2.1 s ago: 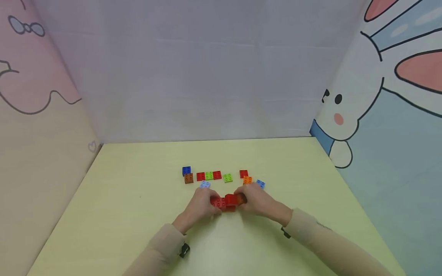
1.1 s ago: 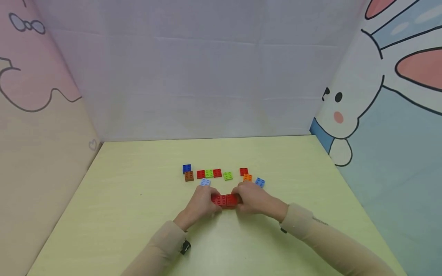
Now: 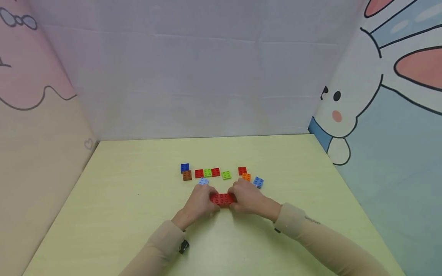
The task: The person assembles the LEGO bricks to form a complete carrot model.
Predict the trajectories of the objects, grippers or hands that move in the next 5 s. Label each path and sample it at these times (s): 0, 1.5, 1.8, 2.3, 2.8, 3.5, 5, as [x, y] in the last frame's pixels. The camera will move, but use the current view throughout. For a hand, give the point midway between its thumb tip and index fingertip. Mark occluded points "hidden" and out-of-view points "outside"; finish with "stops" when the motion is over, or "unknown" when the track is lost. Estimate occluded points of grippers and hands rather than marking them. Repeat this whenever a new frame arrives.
lime green square LEGO brick: hidden [192, 210] [192, 210] [192, 204] [195, 195] [207, 197] [209, 197]
left hand: [219, 203] [199, 194] [198, 204] [195, 206] [200, 196] [212, 197] [213, 198]

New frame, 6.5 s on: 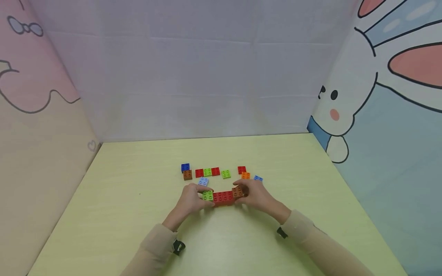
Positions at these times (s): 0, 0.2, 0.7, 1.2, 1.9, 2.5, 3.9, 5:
brown square LEGO brick: [246, 191] [246, 191] [246, 191] [249, 194] [249, 190] [235, 183] [229, 193] [227, 194]
right hand: [233, 194] [234, 194] [243, 192] [245, 197] [246, 193] [233, 183] [224, 196] [225, 197]

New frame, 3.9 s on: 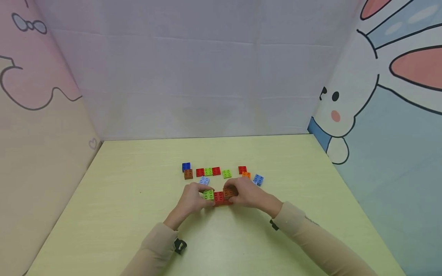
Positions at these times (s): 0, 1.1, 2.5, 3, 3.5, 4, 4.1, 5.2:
light blue square LEGO brick: [204, 181] [204, 181] [204, 181] [204, 181] [204, 181] [205, 179] [207, 178] [218, 188]
left hand: [213, 197] [214, 196] [214, 194] [204, 177] [207, 182] [207, 179] [208, 178] [221, 190]

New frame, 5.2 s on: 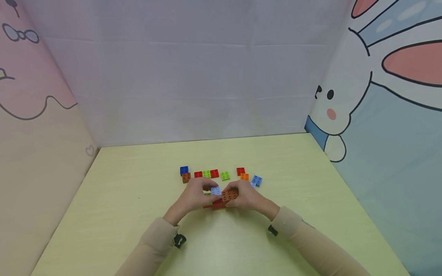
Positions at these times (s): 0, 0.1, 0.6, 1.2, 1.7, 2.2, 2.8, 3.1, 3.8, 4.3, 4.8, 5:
left hand: [219, 193] [219, 194] [219, 197] [219, 199] [219, 200] [219, 200] [219, 200] [219, 191] [188, 173] [188, 179] [186, 179] [193, 180]

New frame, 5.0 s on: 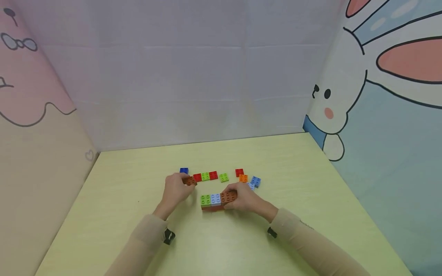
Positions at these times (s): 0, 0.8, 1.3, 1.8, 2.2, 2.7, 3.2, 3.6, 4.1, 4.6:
brown square LEGO brick: [189, 181] [208, 191] [209, 196] stops
left hand: [192, 182] [210, 192] [211, 197] [212, 199] stops

